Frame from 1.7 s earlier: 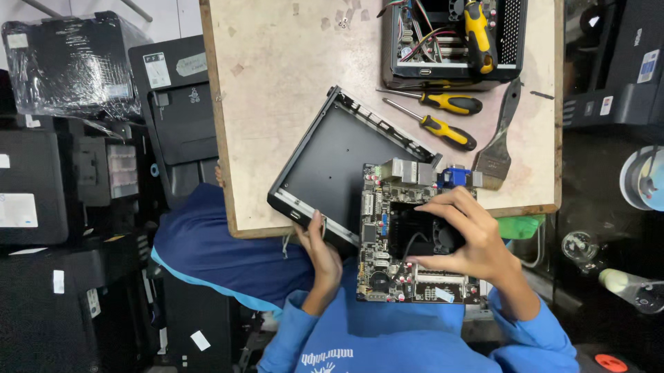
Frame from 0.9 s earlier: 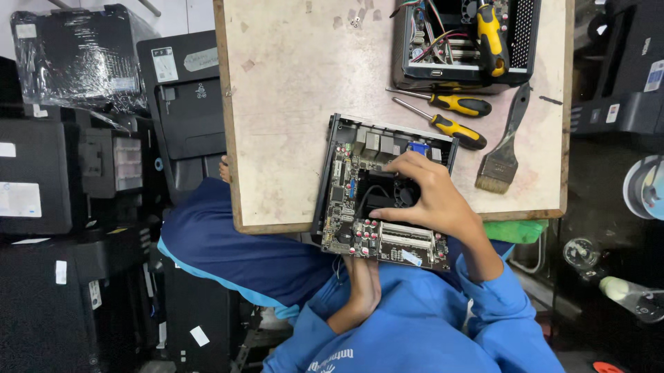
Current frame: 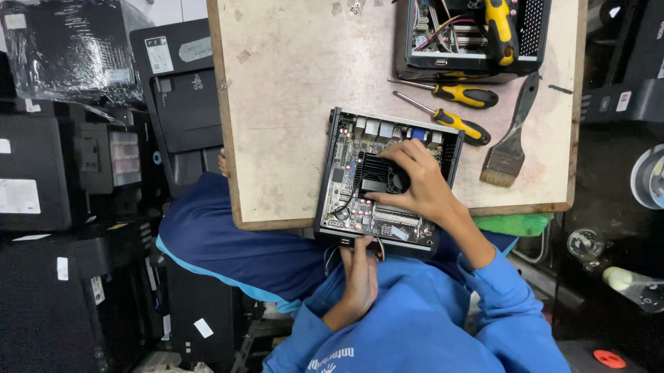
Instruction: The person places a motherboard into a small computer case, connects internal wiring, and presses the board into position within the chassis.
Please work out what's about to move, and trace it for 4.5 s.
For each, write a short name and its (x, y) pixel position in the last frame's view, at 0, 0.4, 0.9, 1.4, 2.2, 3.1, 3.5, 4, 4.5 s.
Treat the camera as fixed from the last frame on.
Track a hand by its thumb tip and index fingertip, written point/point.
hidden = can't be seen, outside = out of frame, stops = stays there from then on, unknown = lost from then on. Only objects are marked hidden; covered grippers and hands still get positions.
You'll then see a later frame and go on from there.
left hand: (362, 239)/(361, 240) (377, 240)/(362, 223) (385, 234)/(366, 222) (376, 228)/(359, 218) (350, 132)/(363, 108) (353, 138)/(356, 114) (356, 137)/(355, 115) (353, 137)/(352, 114) (358, 135)/(355, 112)
right hand: (367, 199)/(380, 158) (367, 201)/(377, 159) (364, 193)/(373, 154) (369, 192)/(370, 153) (363, 193)/(363, 154) (410, 138)/(413, 112) (409, 135)/(417, 115) (435, 137)/(433, 113) (422, 132)/(429, 104)

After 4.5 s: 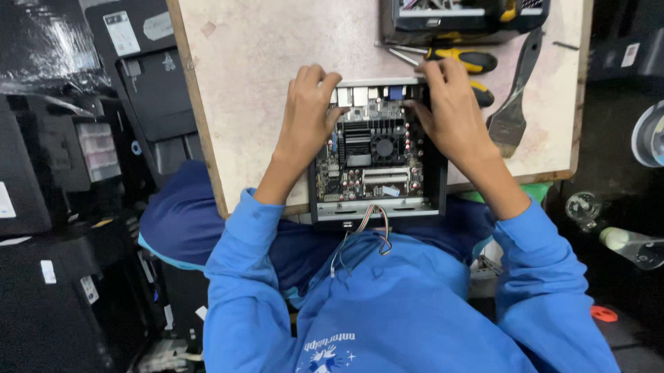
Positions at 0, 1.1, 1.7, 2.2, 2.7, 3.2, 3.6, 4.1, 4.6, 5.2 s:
red, green and black cable: (386, 232) (401, 232) (378, 246) (411, 217) (383, 185) (362, 197) (354, 207) (344, 192) (359, 204) (352, 176)
left hand: (342, 110)/(337, 85) (316, 231)/(315, 231) (333, 227)/(335, 209) (359, 228)/(361, 209) (360, 228)/(360, 212) (343, 224)/(325, 193) (344, 216)/(344, 204) (324, 196)/(318, 192) (331, 241)/(342, 212) (329, 174)/(327, 173)
right hand: (412, 103)/(419, 69) (400, 212)/(389, 213) (423, 189)/(402, 183) (375, 217)/(367, 218) (378, 174)/(366, 176) (358, 195)/(354, 197) (351, 205)/(357, 202) (344, 193)/(350, 192) (362, 213)/(372, 206) (334, 175)/(338, 168)

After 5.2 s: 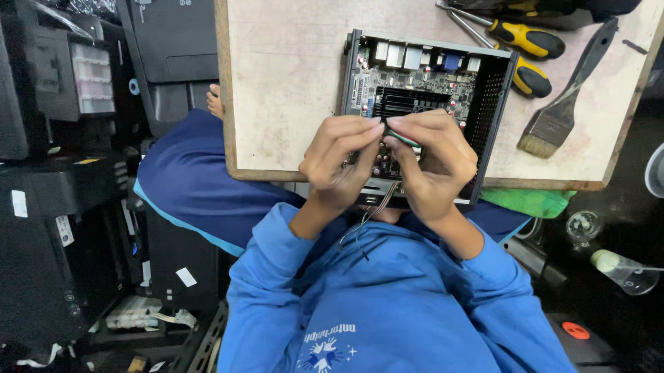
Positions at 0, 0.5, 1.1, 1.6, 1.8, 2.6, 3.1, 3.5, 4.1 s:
red, green and black cable: (400, 138) (395, 118) (356, 146) (353, 148) (352, 147) (348, 142) (406, 70) stops
left hand: (382, 128)/(383, 126) (373, 120)/(372, 118) (318, 138)/(321, 124) (309, 134)/(310, 121) (311, 133)/(310, 121) (312, 134)/(306, 120) (302, 150)/(303, 138) (303, 179)/(307, 170) (329, 162)/(338, 130)
right hand: (387, 131)/(393, 124) (380, 115)/(389, 107) (356, 145)/(358, 134) (353, 148)/(344, 132) (353, 147)/(340, 129) (353, 146)/(335, 118) (370, 147)/(368, 113) (408, 145)/(413, 139) (436, 98)/(453, 78)

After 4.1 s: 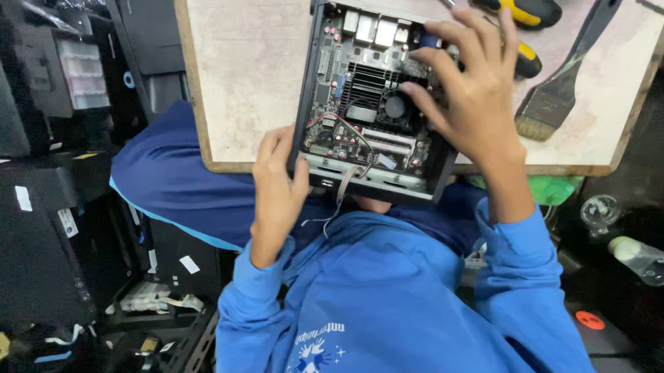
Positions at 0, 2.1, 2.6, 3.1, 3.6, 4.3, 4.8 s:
small black computer case: (382, 102) (395, 94) (384, 93) stops
multicolored wire bundle with small connectors: (337, 205) (337, 205) (305, 130) (302, 140) (308, 135) (336, 149) (361, 151)
left hand: (295, 156)/(302, 123) (340, 26)/(347, 20) (294, 150)/(299, 131) (287, 171)/(292, 152) (302, 153)/(302, 145) (321, 166)/(338, 173) (333, 157)/(340, 129)
right hand: (400, 84)/(417, 61) (364, 24)/(371, 6) (397, 68)/(394, 53) (365, 129)/(358, 120) (349, 182)/(356, 182) (341, 192)/(335, 194) (379, 175)/(376, 165)

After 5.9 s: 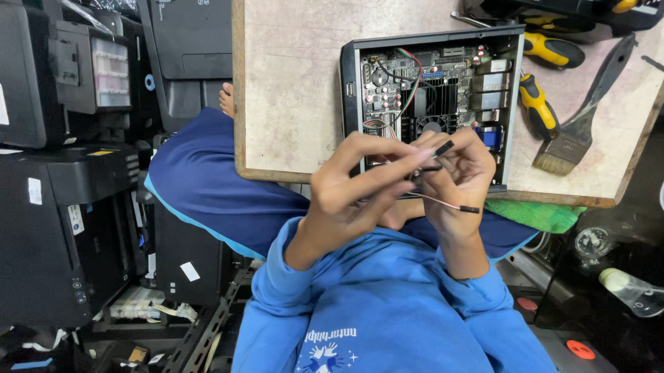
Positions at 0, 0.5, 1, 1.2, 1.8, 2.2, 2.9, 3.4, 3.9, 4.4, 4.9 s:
multicolored wire bundle with small connectors: (417, 174) (417, 175) (407, 185) (402, 187) (402, 186) (405, 186) (411, 163) (429, 87) (399, 87) (402, 85) (417, 147)
left hand: (409, 181)/(422, 155) (412, 173)/(418, 159) (416, 214)/(427, 198) (423, 214)/(425, 205) (423, 234)/(414, 211) (412, 205)/(402, 199) (407, 111)/(412, 124) (368, 100)/(371, 95) (375, 103)/(376, 97) (373, 89)/(372, 75) (391, 122)/(398, 102)
right hand: (428, 166)/(438, 160) (428, 175)/(430, 168) (425, 197)/(412, 200) (423, 199)/(412, 207) (415, 213)/(408, 212) (424, 202)/(418, 189) (419, 131)/(417, 126) (408, 43)/(414, 40) (395, 48)/(380, 60) (391, 63)/(396, 50) (400, 120)/(406, 106)

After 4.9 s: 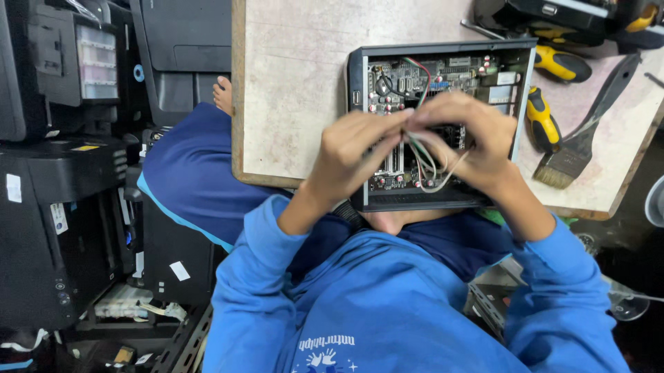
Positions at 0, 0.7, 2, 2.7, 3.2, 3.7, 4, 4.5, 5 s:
multicolored wire bundle with small connectors: (423, 157) (413, 101) (405, 106) (417, 90) (393, 105) (396, 107) (389, 113) stops
left hand: (401, 133)/(411, 113) (389, 121)/(402, 112) (388, 120)/(398, 118) (387, 105)/(403, 88) (393, 95)/(377, 45) (385, 74)/(375, 46) (368, 70)/(363, 41) (369, 73)/(363, 35) (371, 74)/(363, 33)
right hand: (412, 133)/(420, 119) (407, 55)/(395, 67) (402, 59)/(405, 70) (429, 120)/(410, 71) (401, 84)/(396, 82) (405, 62)/(409, 60) (401, 55)/(402, 63) (397, 50)/(407, 66) (391, 55)/(402, 65)

